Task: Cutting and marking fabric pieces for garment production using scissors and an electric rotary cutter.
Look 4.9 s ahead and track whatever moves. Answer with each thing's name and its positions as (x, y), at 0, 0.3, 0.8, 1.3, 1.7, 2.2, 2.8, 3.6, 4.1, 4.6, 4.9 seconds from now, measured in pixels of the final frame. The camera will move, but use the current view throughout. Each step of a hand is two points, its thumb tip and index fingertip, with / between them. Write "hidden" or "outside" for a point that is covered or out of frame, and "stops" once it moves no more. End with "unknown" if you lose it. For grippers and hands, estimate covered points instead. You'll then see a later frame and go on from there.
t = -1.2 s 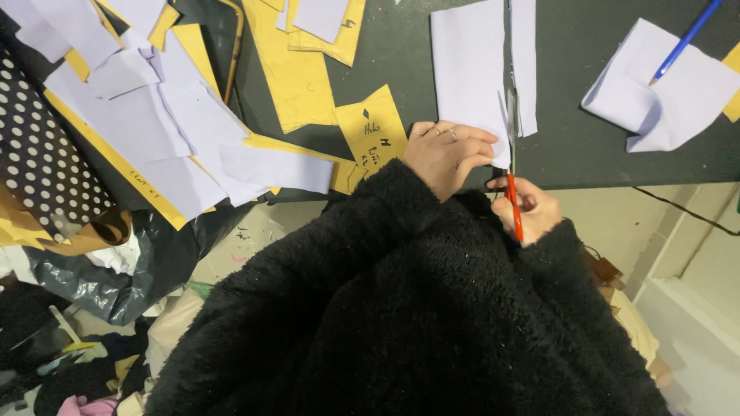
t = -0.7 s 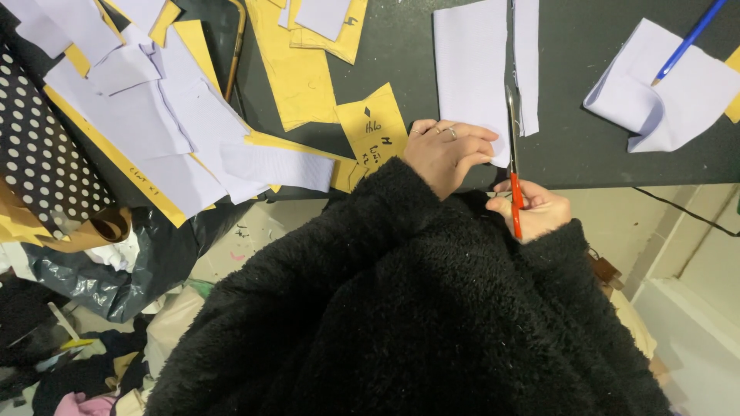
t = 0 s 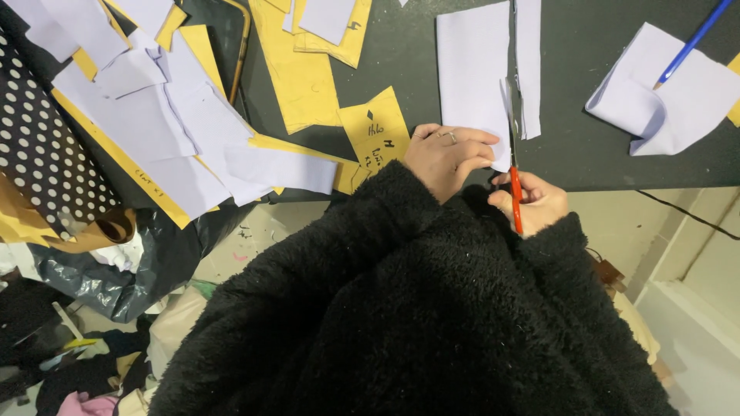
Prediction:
red-handled scissors: (513, 165) (513, 164) (510, 156) (532, 147) (553, 161) (563, 192) (551, 187) (520, 174) (510, 171) (494, 173) (490, 172)
folded rectangular lavender fabric piece: (474, 81) (476, 81) (475, 83) (483, 96) (487, 94) (460, 142) (467, 144) (468, 148) (479, 149) stops
left hand: (480, 157)/(483, 161) (479, 157)/(484, 162) (479, 155)/(479, 154) (481, 50)/(476, 7) (467, 50)/(457, 21) (423, 132)/(439, 117) (443, 136)/(482, 142) (444, 123)/(482, 136) (454, 129)/(493, 138) (457, 123)/(497, 135) (456, 122)/(499, 138)
right hand: (491, 194)/(497, 181) (488, 193)/(493, 182) (487, 185)/(492, 175) (507, 180)/(509, 166) (525, 195)/(534, 178) (573, 234)/(586, 192) (571, 224)/(576, 178) (545, 191)/(552, 161) (530, 193)/(534, 161) (506, 193)/(520, 158) (503, 203)/(516, 162)

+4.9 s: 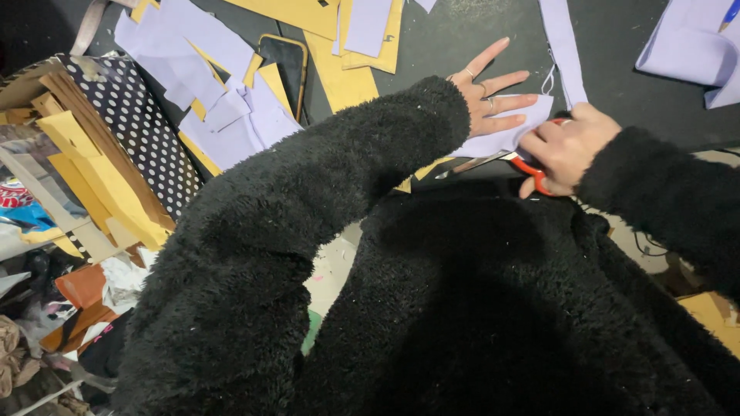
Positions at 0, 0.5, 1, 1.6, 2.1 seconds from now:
red-handled scissors: (510, 155) (498, 161) (480, 157) (459, 162) (447, 169)
right hand: (530, 185)/(535, 141) (515, 176)/(520, 151) (494, 178)/(505, 156) (472, 185)/(484, 160) (464, 194)/(469, 171)

